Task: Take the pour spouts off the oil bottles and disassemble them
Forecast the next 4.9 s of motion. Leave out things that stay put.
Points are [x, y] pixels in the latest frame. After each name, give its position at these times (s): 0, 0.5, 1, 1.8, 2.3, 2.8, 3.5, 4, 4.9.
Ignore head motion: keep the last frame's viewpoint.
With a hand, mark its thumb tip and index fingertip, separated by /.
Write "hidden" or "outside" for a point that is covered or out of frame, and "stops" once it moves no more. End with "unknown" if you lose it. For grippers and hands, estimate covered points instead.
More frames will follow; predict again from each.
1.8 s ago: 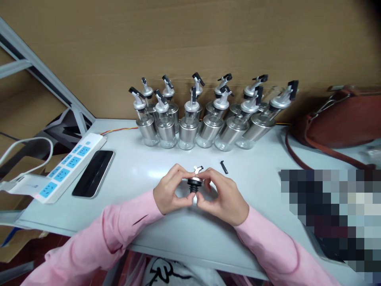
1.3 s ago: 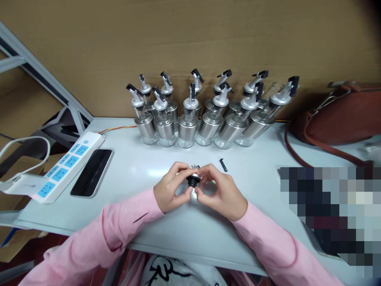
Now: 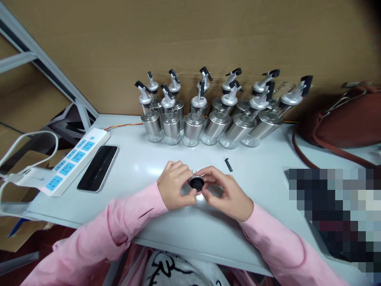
silver pour spout with black stopper: [196, 182] [197, 187] [199, 182] [201, 178] [205, 182] stops
small black spout lever: [229, 164] [229, 164] [229, 164] [229, 164] [228, 163] [215, 167] [210, 165] [206, 166] [206, 166]
left hand: [196, 190]/[191, 187] [194, 195]/[190, 191] [195, 189]/[192, 185] [201, 188]/[204, 176] [203, 191]/[206, 180] [203, 193]/[208, 182] [202, 192]/[207, 181] [202, 190]/[204, 177] [201, 192]/[203, 180]
right hand: [204, 193]/[197, 180] [204, 197]/[201, 186] [206, 193]/[202, 182] [205, 184]/[210, 182] [230, 166]/[231, 168] [218, 168]/[221, 169] [218, 170]/[217, 172] [216, 174]/[211, 173] [216, 176]/[212, 177]

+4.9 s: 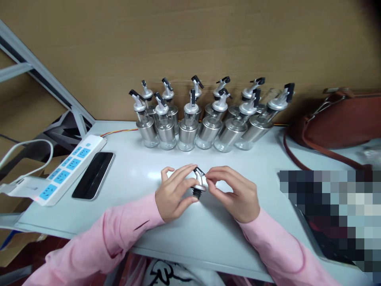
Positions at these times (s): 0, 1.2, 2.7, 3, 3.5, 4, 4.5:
silver pour spout with black stopper: [199, 186] [204, 190] [207, 201] [207, 199] [210, 198] [206, 200] [206, 203]
small black spout lever: [200, 171] [201, 175] [202, 191] [202, 190] [203, 188] [200, 192] [201, 196]
left hand: [196, 197]/[198, 185] [198, 201]/[200, 187] [196, 190]/[202, 187] [195, 188]/[201, 185] [195, 186]/[201, 182] [197, 190]/[199, 184] [198, 195]/[200, 190]
right hand: [210, 180]/[206, 181] [203, 179]/[198, 186] [201, 185]/[200, 198] [200, 184]/[198, 196] [200, 181]/[201, 197] [196, 183]/[198, 197] [196, 187]/[199, 200]

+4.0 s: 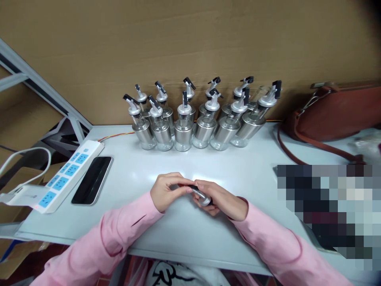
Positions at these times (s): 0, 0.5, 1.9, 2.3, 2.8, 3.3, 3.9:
silver pour spout with black stopper: [204, 199] [204, 201] [201, 194] [207, 194] [207, 195] [206, 193] [212, 181]
small black spout lever: [198, 191] [198, 194] [198, 191] [199, 194] [199, 193] [201, 187] [208, 177]
left hand: [194, 189]/[196, 183] [195, 193]/[197, 188] [195, 192]/[195, 189] [193, 194]/[193, 191] [195, 194]/[193, 187] [190, 188]/[182, 190] [185, 184]/[186, 184]
right hand: [193, 182]/[196, 196] [194, 186]/[197, 199] [195, 198]/[199, 198] [191, 197]/[196, 190] [192, 194]/[200, 197] [190, 197]/[190, 186] [197, 178]/[202, 180]

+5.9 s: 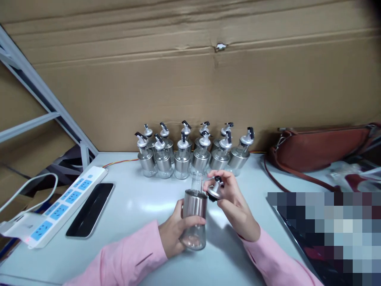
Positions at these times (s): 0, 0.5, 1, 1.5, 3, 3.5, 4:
silver pour spout with black stopper: [215, 191] [221, 172] [210, 178] [210, 182] [247, 142] stops
small black spout lever: [220, 181] [224, 162] [215, 168] [215, 174] [253, 136] stops
glass oil bottle with steel sleeve: [195, 213] [200, 224] [199, 225] [200, 225] [238, 165] stops
left hand: [198, 241]/[204, 222] [201, 261]/[209, 241] [202, 258]/[208, 244] [199, 251]/[210, 244] [126, 159]/[126, 150] [141, 146]/[143, 146] [136, 154]/[128, 149]
right hand: [214, 194]/[216, 176] [224, 180]/[223, 166] [207, 199]/[209, 174] [209, 195]/[209, 181] [247, 154]/[243, 148] [242, 140]/[240, 139] [260, 140]/[262, 136]

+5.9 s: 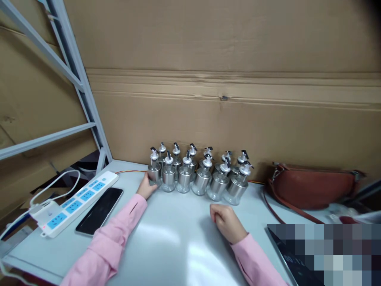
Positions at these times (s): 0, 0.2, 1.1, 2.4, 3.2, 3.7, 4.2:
glass oil bottle with steel sleeve: [155, 173] [159, 180] [202, 250] [157, 184] [158, 173] stops
silver pour spout with black stopper: [154, 155] [154, 155] [206, 198] [215, 207] [206, 210] [195, 225] [195, 233]
small black spout lever: [154, 149] [154, 149] [208, 189] [219, 201] [209, 206] [192, 224] [194, 235]
right hand: [221, 218]/[216, 222] [220, 222]/[216, 228] [211, 209]/[200, 210] [216, 203]/[214, 204] [202, 212]/[204, 213] [189, 233]/[186, 215] [185, 244]/[188, 233]

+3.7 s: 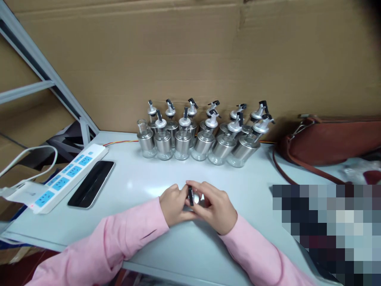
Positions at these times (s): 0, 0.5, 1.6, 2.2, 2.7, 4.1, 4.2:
silver pour spout with black stopper: [193, 199] [193, 209] [193, 212] [197, 223] [192, 205] [193, 207] [193, 208]
small black spout lever: [190, 195] [193, 207] [207, 168] stops
left hand: [202, 212]/[194, 197] [199, 226]/[188, 220] [198, 233]/[195, 218] [207, 245]/[196, 223] [199, 217]/[193, 202] [193, 213]/[176, 203] [192, 217]/[175, 205]
right hand: [188, 201]/[184, 184] [183, 215]/[186, 201] [197, 193]/[195, 200] [198, 194]/[210, 213] [201, 196]/[200, 193] [196, 195]/[202, 203] [198, 199]/[203, 206]

